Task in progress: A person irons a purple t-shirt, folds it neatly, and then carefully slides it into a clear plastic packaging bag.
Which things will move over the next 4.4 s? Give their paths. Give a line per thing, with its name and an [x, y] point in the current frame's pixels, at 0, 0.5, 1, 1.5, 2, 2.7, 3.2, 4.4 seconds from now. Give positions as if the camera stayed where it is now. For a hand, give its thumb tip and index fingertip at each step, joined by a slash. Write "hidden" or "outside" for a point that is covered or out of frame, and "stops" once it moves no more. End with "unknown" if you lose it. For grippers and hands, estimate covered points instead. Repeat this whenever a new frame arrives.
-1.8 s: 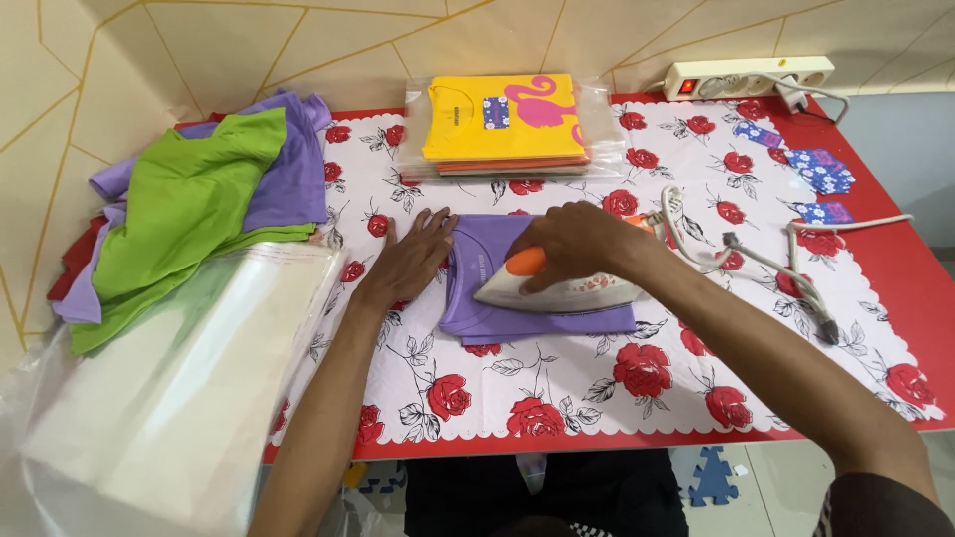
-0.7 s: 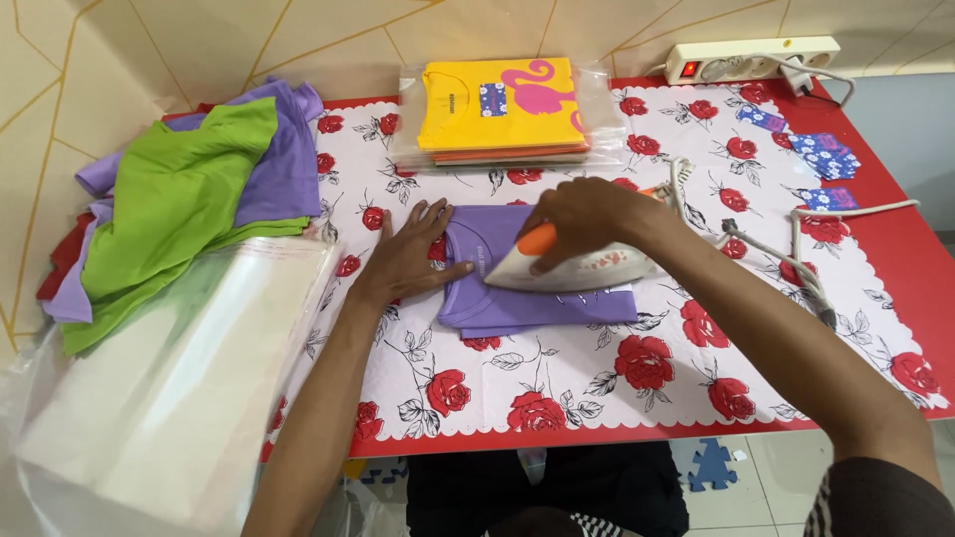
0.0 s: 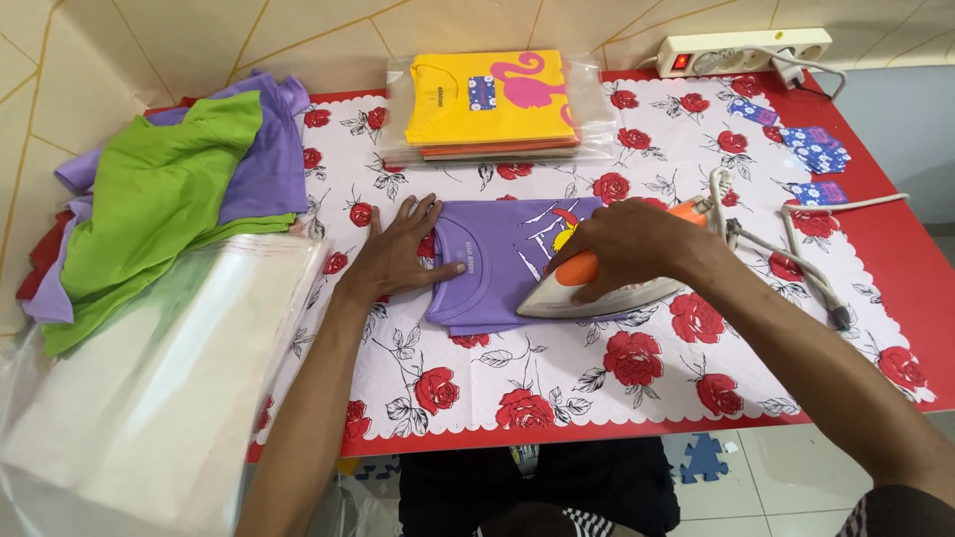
white and orange clothes iron: [615, 279] [540, 304] [544, 253] [545, 229] [601, 223] [634, 278] [568, 306] [538, 266]
left hand: [470, 267]/[442, 203] [473, 264]/[444, 203] [432, 221]/[442, 203] [451, 237]/[442, 202] [451, 240]/[442, 203] [452, 242]/[443, 204] [455, 240]/[443, 203] [429, 234]/[439, 202]
right hand: [577, 306]/[553, 271] [494, 316]/[486, 279] [475, 246]/[496, 215] [486, 216]/[504, 182] [536, 210]/[564, 181] [593, 305]/[578, 270] [518, 327]/[511, 289] [488, 278]/[488, 244]

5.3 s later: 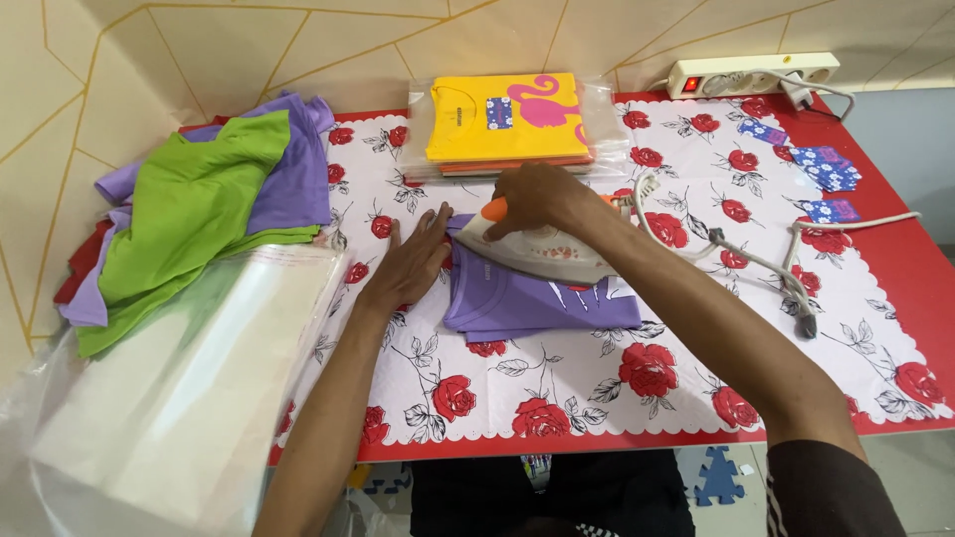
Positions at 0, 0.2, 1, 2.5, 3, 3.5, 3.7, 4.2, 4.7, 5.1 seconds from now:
white and orange clothes iron: [540, 242] [548, 231] [694, 229] [814, 148] stops
folded purple t-shirt with cartoon print: [542, 276] [542, 276] [542, 276] [541, 273] [538, 272] [523, 198] [524, 147] [539, 271] stops
left hand: [443, 246]/[451, 210] [448, 243]/[455, 214] [448, 242]/[455, 215] [466, 224]/[465, 203] [460, 223]/[465, 204] [434, 160]/[433, 141] [428, 149]/[431, 132] [464, 342]/[470, 331] [504, 282]/[488, 231] [475, 252]/[457, 214]
right hand: [487, 236]/[500, 204] [488, 215]/[511, 184] [633, 207]/[666, 181] [721, 166]/[722, 148] [587, 222]/[581, 208] [585, 139]/[594, 127] [607, 131]/[615, 125] [631, 325]/[614, 311] [535, 299]/[537, 232] [602, 218]/[636, 151]

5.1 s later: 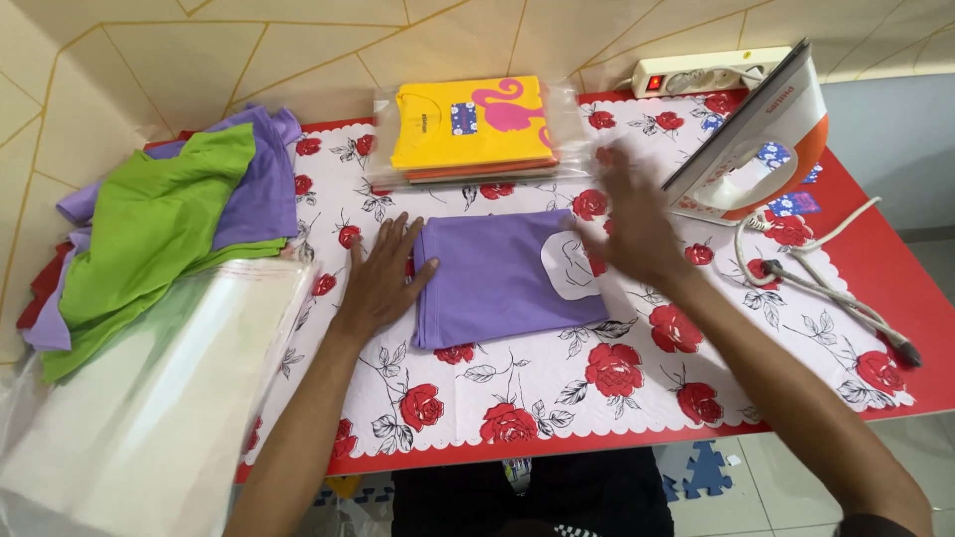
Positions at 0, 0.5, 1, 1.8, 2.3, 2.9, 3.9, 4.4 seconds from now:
white and orange clothes iron: [754, 149] [754, 148] [596, 232] [537, 259] [526, 249] [506, 242] [503, 266] [516, 296]
left hand: [440, 259]/[422, 221] [433, 256]/[418, 216] [433, 257]/[421, 223] [431, 255]/[421, 221] [427, 255]/[414, 214] [427, 261]/[404, 208] [426, 250]/[428, 225] [426, 253]/[426, 225]
right hand: [563, 220]/[594, 152] [786, 112]/[795, 115] [542, 230]/[539, 182] [485, 258]/[497, 224] [473, 242]/[488, 208] [454, 244]/[465, 209] [455, 286]/[455, 250] [477, 320]/[467, 285]

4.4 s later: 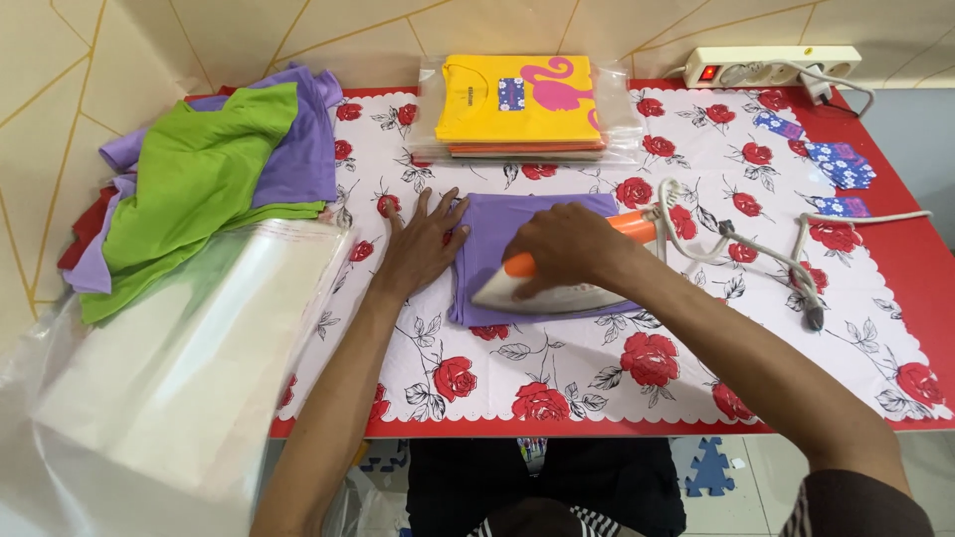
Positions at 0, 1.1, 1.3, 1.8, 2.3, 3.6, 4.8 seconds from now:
white and orange clothes iron: [564, 276] [583, 281] [589, 277] [584, 280] [634, 285] [661, 281] [609, 218]
left hand: [467, 227]/[468, 199] [467, 228]/[468, 200] [467, 228]/[468, 199] [467, 227]/[469, 201] [467, 227]/[469, 200] [504, 302]/[515, 242] [500, 322]/[508, 226]
right hand: [516, 298]/[507, 263] [539, 312]/[524, 275] [546, 307]/[535, 273] [528, 295]/[532, 256] [591, 313]/[574, 279] [618, 310]/[607, 269] [550, 226]/[560, 184]

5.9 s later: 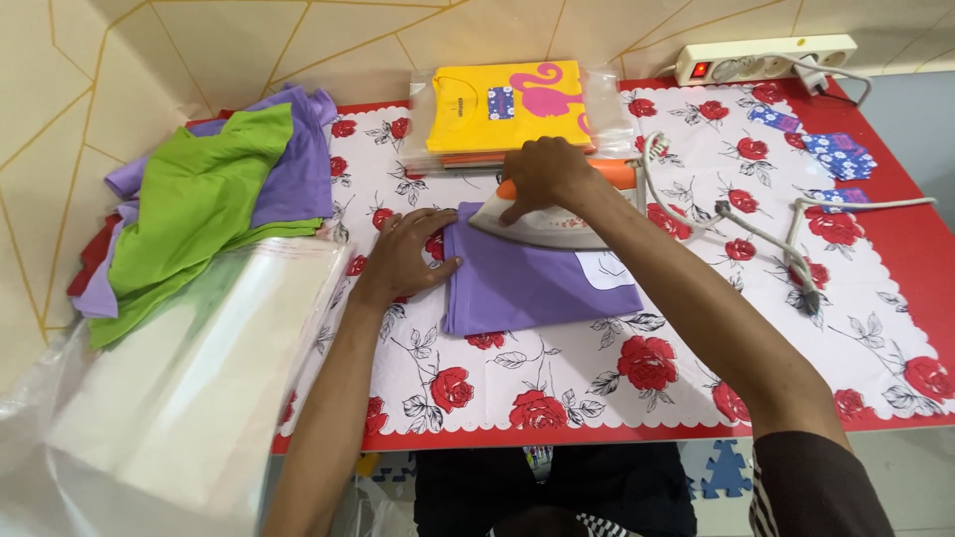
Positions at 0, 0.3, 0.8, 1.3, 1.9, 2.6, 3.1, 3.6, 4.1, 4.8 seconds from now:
white and orange clothes iron: [555, 212] [553, 231] [552, 254] [570, 281] [573, 285] [559, 243] [558, 254] [583, 214] [573, 213] [668, 189]
left hand: [457, 262]/[458, 216] [455, 263]/[459, 216] [436, 235]/[460, 216] [438, 237]/[459, 218] [441, 234]/[457, 217] [533, 433]/[567, 411] outside [445, 231]/[450, 210] [456, 234]/[446, 197] [456, 221]/[456, 186]
right hand: [500, 223]/[507, 187] [500, 256]/[507, 214] [500, 275]/[500, 237] [515, 300]/[517, 259] [524, 310]/[520, 271] [509, 248]/[514, 213] [504, 276]/[513, 234] [529, 220]/[535, 177] [513, 213]/[531, 173] [604, 176]/[630, 149]

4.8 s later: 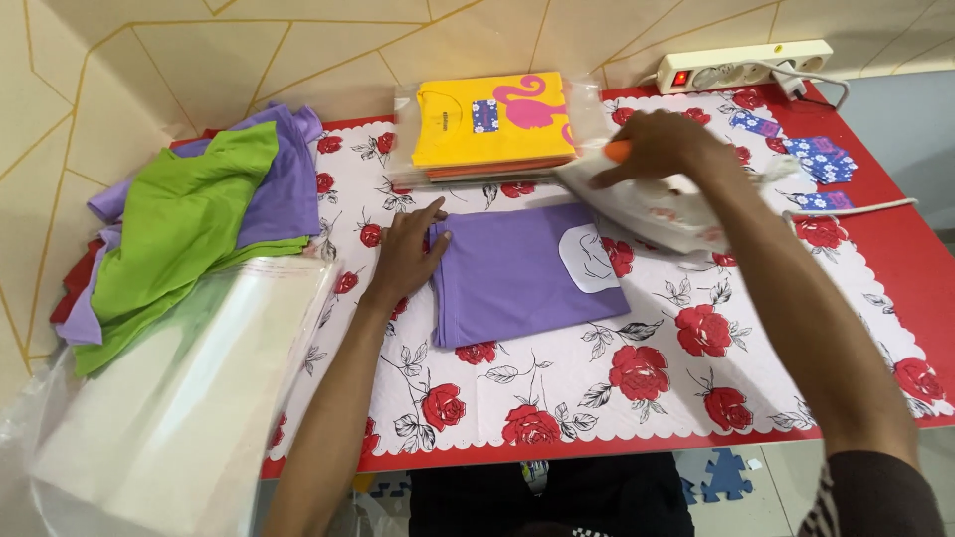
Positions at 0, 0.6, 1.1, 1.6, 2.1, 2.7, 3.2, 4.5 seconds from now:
white and orange clothes iron: [654, 197] [786, 154] [818, 131] stops
folded purple t-shirt with cartoon print: [527, 274] [528, 273] [532, 274] [532, 274] [528, 273] [508, 268] [513, 290] [510, 295]
left hand: [445, 235]/[444, 199] [455, 233]/[456, 203] [458, 232]/[451, 201] [451, 234]/[453, 200] [448, 232]/[439, 184] [422, 317]/[438, 266] [433, 311]/[446, 283] [434, 306]/[423, 278]
right hand: [590, 186]/[615, 159] [754, 111]/[799, 127] [869, 93]/[852, 87] [677, 168]/[684, 150] [563, 211]/[562, 197] [584, 300]/[577, 297] [550, 280]/[544, 258] [565, 243]/[552, 221]

